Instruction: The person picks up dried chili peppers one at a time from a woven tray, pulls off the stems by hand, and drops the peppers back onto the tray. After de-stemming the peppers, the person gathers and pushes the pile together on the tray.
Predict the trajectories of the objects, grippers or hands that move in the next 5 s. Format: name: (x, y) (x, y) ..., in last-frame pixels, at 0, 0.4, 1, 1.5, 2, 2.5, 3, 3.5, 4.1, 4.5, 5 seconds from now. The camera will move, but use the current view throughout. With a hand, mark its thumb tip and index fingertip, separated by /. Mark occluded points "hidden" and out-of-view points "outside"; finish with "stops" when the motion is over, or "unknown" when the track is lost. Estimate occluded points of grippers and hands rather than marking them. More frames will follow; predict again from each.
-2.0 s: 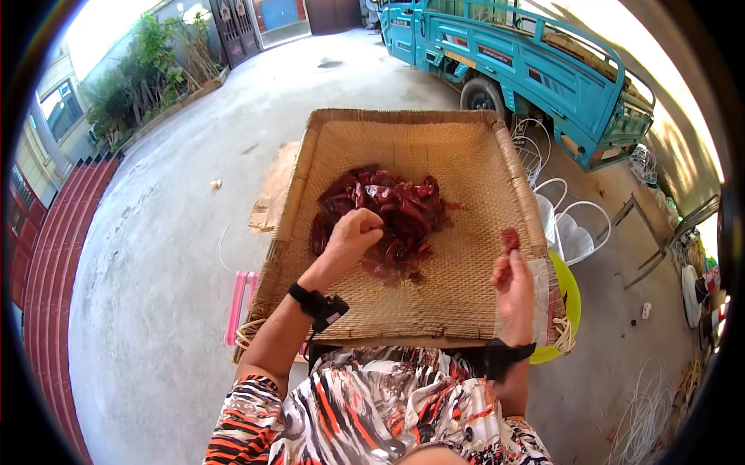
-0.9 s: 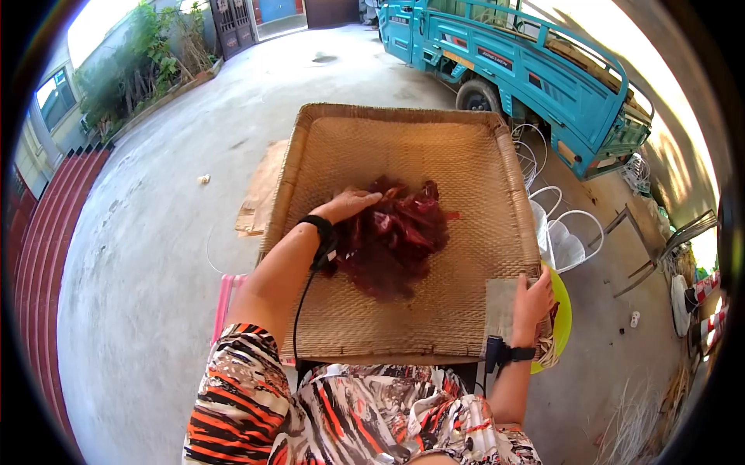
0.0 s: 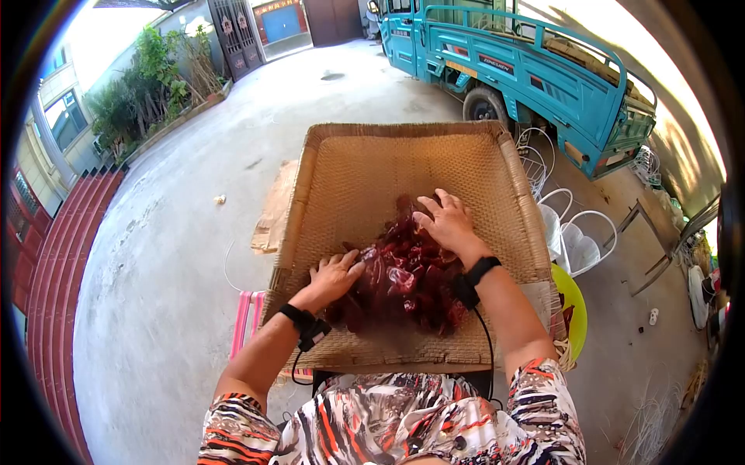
dried red chili pepper: hidden hidden hidden (408, 273) (411, 286) (498, 261) hidden hidden hidden hidden hidden
dried red chili pepper: hidden hidden hidden hidden hidden hidden hidden (423, 296) (421, 302) (519, 266) hidden
right hand: (417, 217)/(424, 200) (402, 219)/(403, 208) (407, 267)/(410, 258) (417, 272)/(419, 257) (419, 284)/(415, 287) (515, 263)/(514, 258) (569, 284)/(578, 281) (426, 314)/(428, 292) (427, 307)/(418, 308) (523, 279)/(510, 276) (549, 284)/(539, 279)

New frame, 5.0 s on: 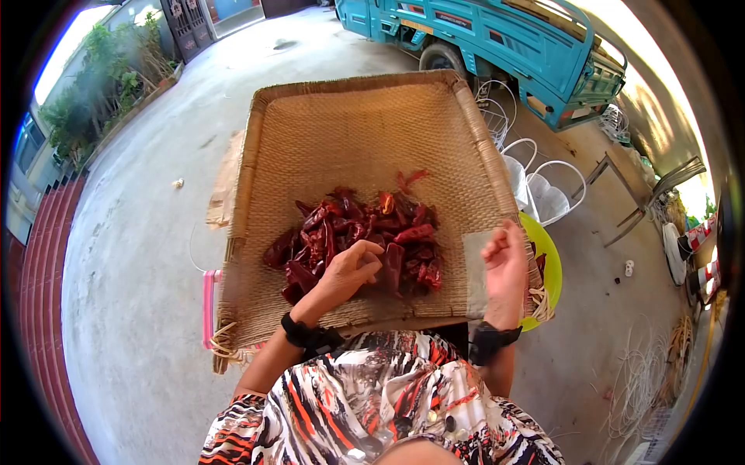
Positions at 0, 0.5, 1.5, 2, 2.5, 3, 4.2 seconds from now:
dried red chili pepper: (392, 266) (384, 260) (392, 253) (544, 240) hidden hidden hidden
dried red chili pepper: (416, 234) (416, 234) (416, 234) (416, 234) (405, 237) (386, 248) hidden
left hand: (379, 264)/(381, 252) (373, 263)/(377, 244) (371, 260)/(379, 262) (371, 264)/(378, 260) (370, 265)/(378, 259) (365, 254)/(373, 258) (370, 263)/(377, 261)
right hand: (516, 229)/(504, 225) (391, 287)/(387, 266) (423, 246)/(418, 244) (539, 240)/(528, 233) (411, 242)/(407, 229) (400, 250)/(398, 239) (438, 255)/(448, 243)

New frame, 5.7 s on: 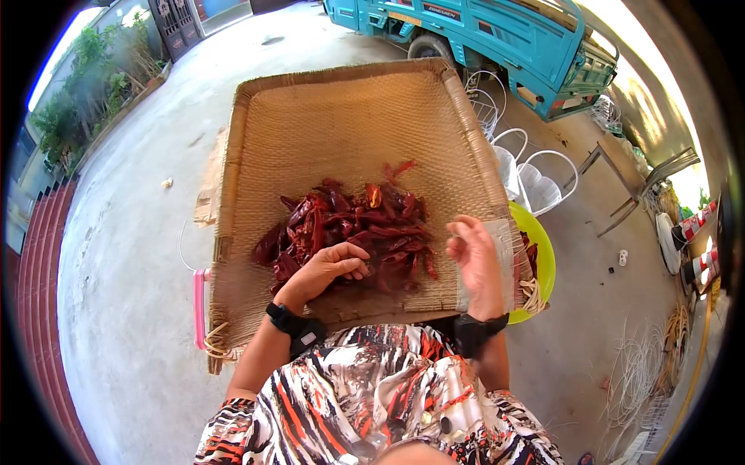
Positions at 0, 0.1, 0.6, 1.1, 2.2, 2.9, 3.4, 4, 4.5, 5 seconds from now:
dried red chili pepper: hidden hidden (388, 214) (370, 259) hidden hidden hidden hidden hidden hidden
orange-red dried chili pepper: (374, 195) (374, 195) (374, 195) (374, 195) (368, 195) (362, 232) (365, 246) (531, 219) hidden hidden
dried red chili pepper: hidden hidden hidden hidden hidden hidden hidden hidden (406, 215) (372, 245)
right hand: (464, 222)/(458, 221) (418, 223)/(419, 218) (405, 220)/(407, 210) (381, 260)/(378, 255) (378, 206)/(382, 188) (358, 240)/(356, 235) (380, 237)/(380, 237) (540, 219)/(546, 215) (415, 221)/(405, 209) (385, 238)/(380, 231)

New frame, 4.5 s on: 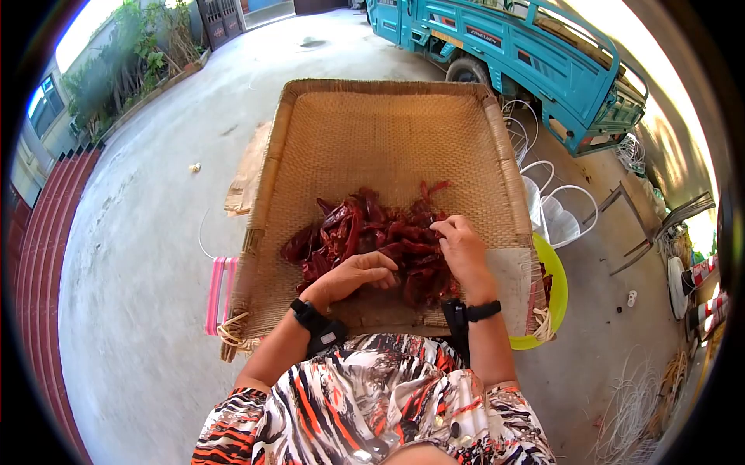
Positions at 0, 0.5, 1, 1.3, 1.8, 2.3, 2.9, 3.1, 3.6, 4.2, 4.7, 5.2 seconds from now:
dried red chili pepper: (438, 232) (404, 257) (468, 237) (550, 248) hidden hidden hidden hidden hidden hidden hidden hidden
dried red chili pepper: hidden hidden hidden hidden (447, 254) (397, 272) (532, 238) hidden hidden hidden hidden hidden
dried red chili pepper: hidden hidden hidden hidden hidden hidden hidden hidden (412, 253) (402, 267) (449, 233) hidden
right hand: (446, 240)/(438, 227) (418, 252)/(413, 245) (480, 240)/(481, 234) (547, 250)/(556, 242) (447, 259)/(447, 247) (400, 277)/(402, 268) (531, 241)/(536, 238) (536, 249)/(545, 243) (420, 256)/(418, 243) (403, 276)/(402, 264) (455, 244)/(453, 242) (496, 233)/(491, 228)

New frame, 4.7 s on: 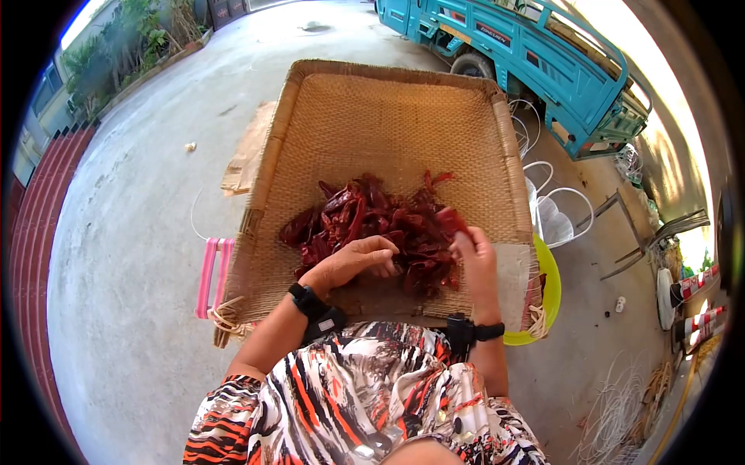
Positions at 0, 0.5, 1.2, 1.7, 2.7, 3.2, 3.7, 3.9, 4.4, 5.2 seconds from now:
dried red chili pepper: hidden hidden (417, 229) (402, 238) (396, 260) (549, 243) hidden hidden hidden hidden
dried red chili pepper: hidden hidden hidden hidden hidden hidden hidden hidden (438, 245) (409, 260)
right hand: (460, 235)/(457, 233) (500, 227)/(495, 222) (425, 233)/(423, 212) (407, 232)/(403, 228) (398, 249)/(391, 238) (552, 242)/(564, 230) (533, 250)/(539, 245) (528, 245)/(535, 237) (442, 247)/(442, 241) (414, 263)/(415, 253)

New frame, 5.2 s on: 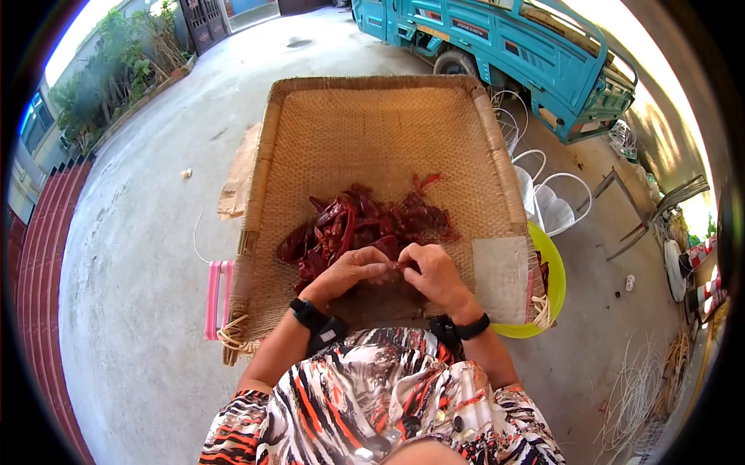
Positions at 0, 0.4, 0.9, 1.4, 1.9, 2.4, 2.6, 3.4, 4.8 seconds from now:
dried red chili pepper: (403, 265) (552, 236) hidden hidden hidden hidden hidden hidden hidden
dried red chili pepper: hidden hidden hidden (410, 218) (385, 250) (388, 258) (391, 256) (513, 224) hidden
left hand: (386, 265)/(389, 266) (383, 264)/(387, 264) (383, 264)/(387, 264) (383, 263)/(388, 264) (370, 246)/(382, 257) (374, 250)/(384, 254) (378, 253)/(383, 253) (381, 260)/(388, 259) (381, 262)/(387, 260)
right hand: (408, 267)/(408, 258) (553, 241)/(559, 239) (427, 203)/(436, 179) (414, 227)/(409, 211) (397, 266)/(386, 237) (389, 271)/(384, 239) (386, 267)/(384, 234) (505, 232)/(517, 212) (480, 230)/(481, 220)

